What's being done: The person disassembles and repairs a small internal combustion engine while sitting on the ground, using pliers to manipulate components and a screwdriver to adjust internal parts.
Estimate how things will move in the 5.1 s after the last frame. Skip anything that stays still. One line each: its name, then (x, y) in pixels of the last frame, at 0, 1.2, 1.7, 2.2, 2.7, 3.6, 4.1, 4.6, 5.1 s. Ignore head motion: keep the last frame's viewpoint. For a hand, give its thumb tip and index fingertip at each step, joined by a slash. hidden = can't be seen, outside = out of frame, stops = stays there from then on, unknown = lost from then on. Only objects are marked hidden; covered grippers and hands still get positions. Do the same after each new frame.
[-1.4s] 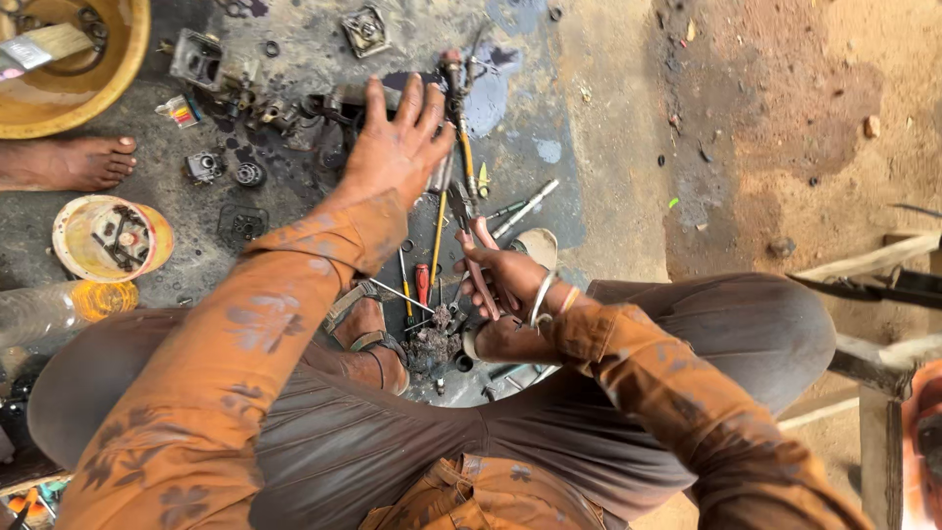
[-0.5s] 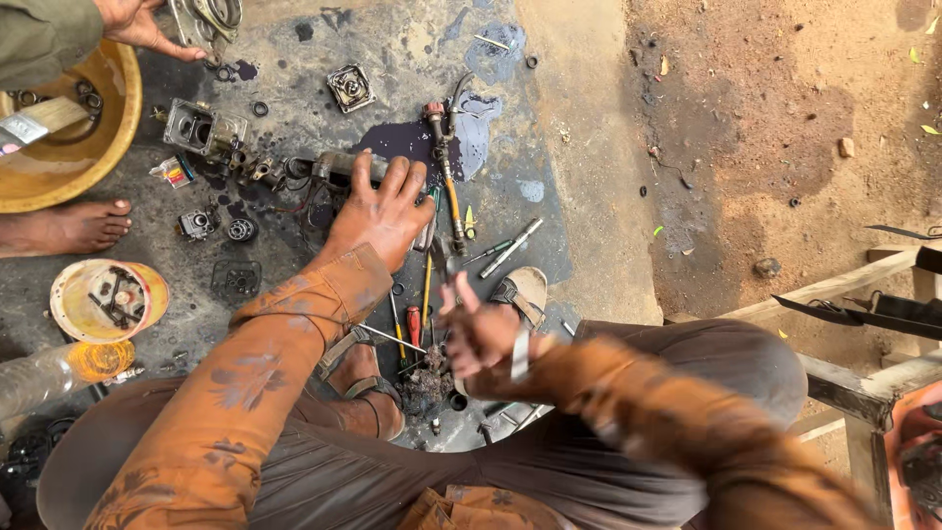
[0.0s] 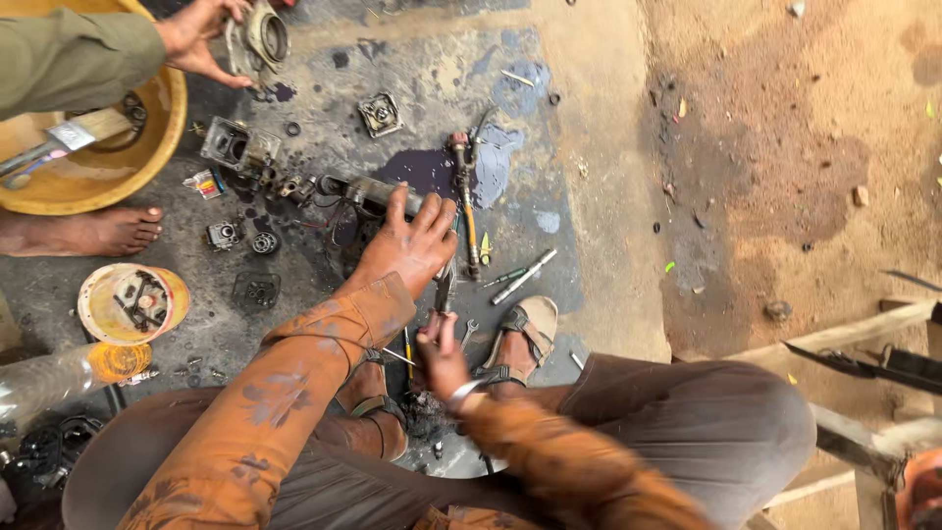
pliers with pink handles: (442, 312) (474, 313) (442, 308) (485, 315) (482, 307) (490, 304) (438, 311) (487, 296) (425, 303)
right hand: (431, 324)/(428, 323) (466, 311)/(466, 335) (426, 330)/(423, 334) (490, 292)/(475, 304) (471, 304)/(484, 338) (480, 303)/(485, 331) (413, 330)/(414, 333) (478, 300)/(486, 329) (400, 323)/(404, 323)

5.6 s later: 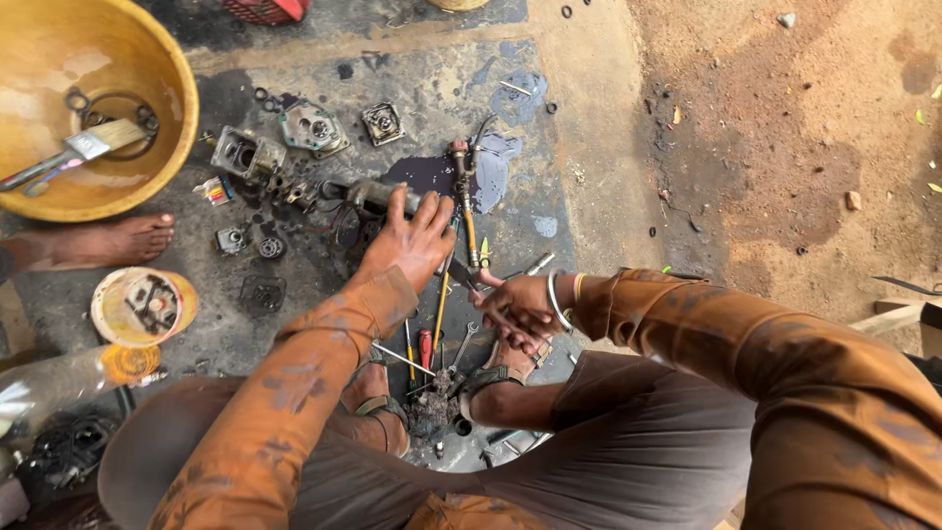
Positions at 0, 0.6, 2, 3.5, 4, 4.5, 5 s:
pliers with pink handles: (484, 294) (438, 298) (476, 310) (476, 310) (477, 268) (487, 284) (465, 328)
small engine block: (389, 231) (393, 212) (400, 238) (400, 238) (400, 238) (400, 238) (395, 231)
dirty grey rag: (433, 409) hidden (437, 341) (402, 312) (455, 366) (449, 392) (443, 418)
left hand: (431, 249)/(444, 227) (432, 246)/(442, 227) (426, 328)/(419, 315) (385, 305)/(369, 286) (451, 394)/(424, 337) (479, 344)/(467, 317) (416, 275)/(449, 204)
right hand: (478, 299)/(490, 330) (420, 315)/(425, 313) (454, 296)/(430, 302) (418, 268)/(402, 277) (454, 279)/(491, 269) (467, 282)/(485, 271) (451, 338)/(449, 321)

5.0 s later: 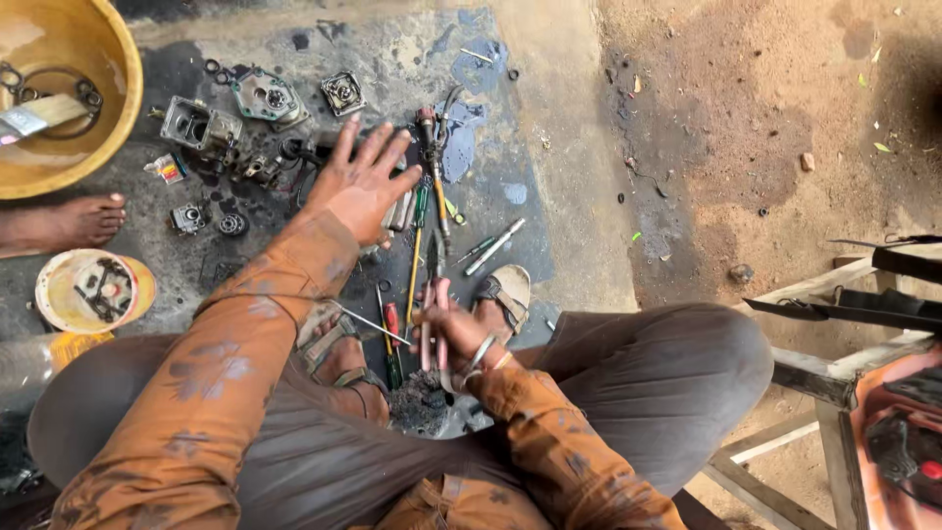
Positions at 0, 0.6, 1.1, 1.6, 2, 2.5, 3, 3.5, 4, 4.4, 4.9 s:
pliers with pink handles: (437, 297) (435, 281) (435, 279) (431, 273) (432, 277) (433, 277) (437, 276) (430, 277) (409, 271) (453, 254) (411, 281)
left hand: (384, 245)/(416, 170) (397, 209)/(417, 186) (392, 227)/(415, 183) (394, 227)/(417, 184) (394, 229)/(417, 184) (394, 227)/(414, 184) (397, 226)/(416, 183) (404, 201)/(420, 177) (392, 213)/(409, 193) (390, 212)/(406, 189) (384, 222)/(406, 200)
right hand: (423, 313)/(420, 298) (443, 333)/(439, 283) (440, 323)/(441, 274) (435, 310)/(434, 268) (452, 289)/(429, 282) (445, 319)/(438, 287) (446, 316)/(439, 284) (427, 277)/(421, 313) (398, 278)/(390, 294) (451, 250)/(468, 293) (401, 299)/(398, 312)

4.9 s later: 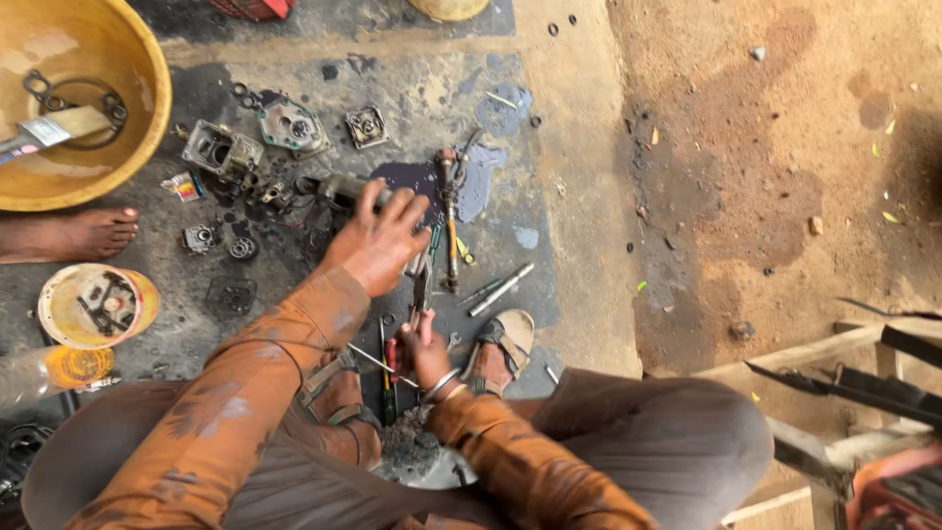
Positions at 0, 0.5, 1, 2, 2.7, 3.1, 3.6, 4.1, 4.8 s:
pliers with pink handles: (421, 314) (457, 309) (461, 317) (457, 307) (427, 310) (431, 305) (449, 339) hidden hidden
small engine block: (368, 228) (375, 220) (378, 223) (376, 220) (373, 221) (372, 215) (370, 237) (426, 514) outside
left hand: (398, 259)/(422, 236) (398, 255)/(424, 226) (401, 252)/(425, 228) (399, 265)/(425, 227) (398, 255)/(422, 229) (392, 257)/(418, 221) (361, 259)/(383, 182) outside/(389, 373) outside
right hand: (410, 328)/(405, 340) (455, 311)/(440, 332) (460, 326)/(452, 324) (455, 314)/(446, 332) (413, 320)/(409, 336) (424, 323)/(422, 337) (424, 316)/(459, 296) outside/(505, 450) outside

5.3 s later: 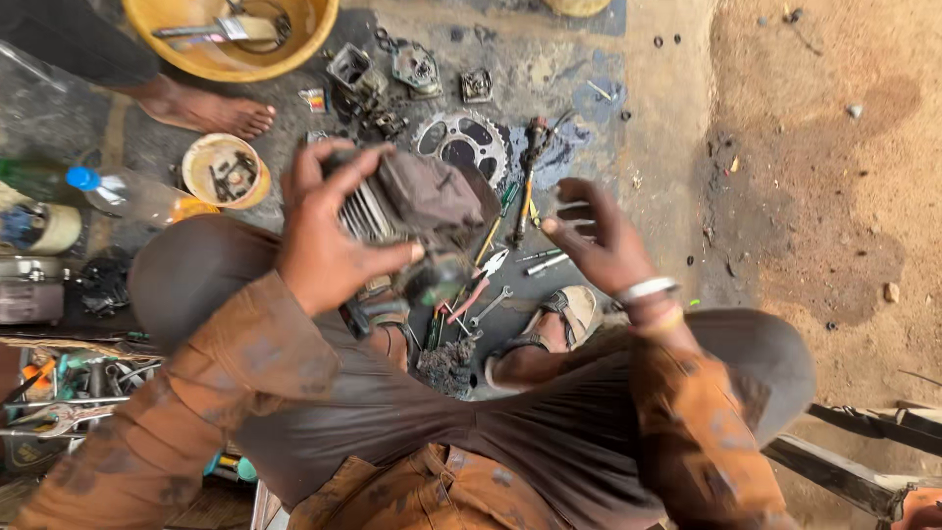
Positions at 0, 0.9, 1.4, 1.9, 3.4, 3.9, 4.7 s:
pliers with pink handles: (474, 290) (513, 296) (536, 271) (545, 297) (566, 441) (524, 441) (524, 429)
small engine block: (403, 228) (472, 196) (474, 190) (480, 191) (538, 313) (540, 313) (531, 310)
left hand: (417, 252)/(389, 152) (470, 232)/(494, 172) (480, 229)/(499, 170) (480, 220)/(499, 155) (539, 376)/(503, 312) (513, 374)/(512, 339) (576, 265)/(542, 239)
right hand: (544, 236)/(562, 195) (493, 303)/(504, 312) (518, 299)/(519, 296) (534, 299)/(532, 304) (576, 505)/(530, 409) (523, 491)/(478, 403) (526, 473)/(486, 386)

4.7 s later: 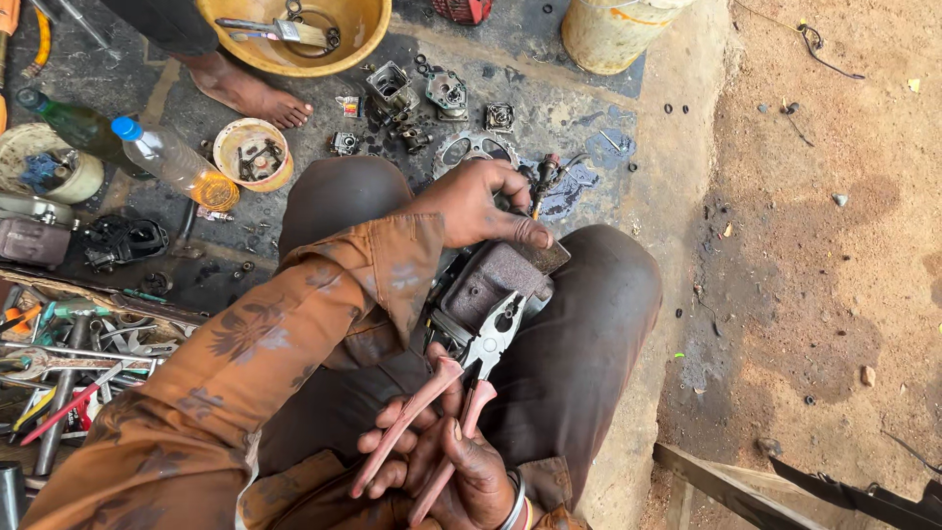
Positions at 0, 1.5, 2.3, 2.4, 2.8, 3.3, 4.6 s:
pliers with pink handles: (464, 380) (478, 389) (495, 391) (495, 391) (539, 408) (503, 381) (543, 397)
left hand: (541, 245)/(514, 219) (495, 325)/(506, 298) (463, 397)/(488, 390) (473, 420)/(517, 422) (564, 451)/(576, 447) (507, 378)/(519, 422) (585, 401)/(572, 396)
right hand: (460, 426)/(438, 349) (484, 427)/(428, 381) (488, 426)/(457, 421) (492, 436)/(472, 409) (563, 455)/(550, 408) (495, 445)/(462, 407) (553, 451)/(531, 433)

